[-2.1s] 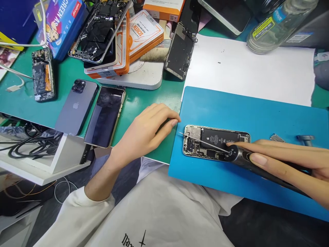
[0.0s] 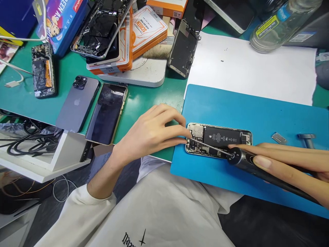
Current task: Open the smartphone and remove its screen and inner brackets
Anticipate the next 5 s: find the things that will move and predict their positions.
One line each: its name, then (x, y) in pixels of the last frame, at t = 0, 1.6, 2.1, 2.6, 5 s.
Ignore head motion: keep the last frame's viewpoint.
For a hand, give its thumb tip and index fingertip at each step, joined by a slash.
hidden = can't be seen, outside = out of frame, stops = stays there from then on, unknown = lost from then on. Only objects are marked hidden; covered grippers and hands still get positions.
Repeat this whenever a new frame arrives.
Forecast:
opened smartphone with exposed battery: (219, 141) (219, 141) (219, 141) (219, 141) (223, 151)
black electric rotary tool with long metal tip: (265, 169) hidden hidden (292, 147) (290, 154)
left hand: (187, 139)/(188, 134) (187, 133)/(190, 130) (181, 156)/(183, 158) (179, 160)/(185, 162) (192, 166)/(216, 129)

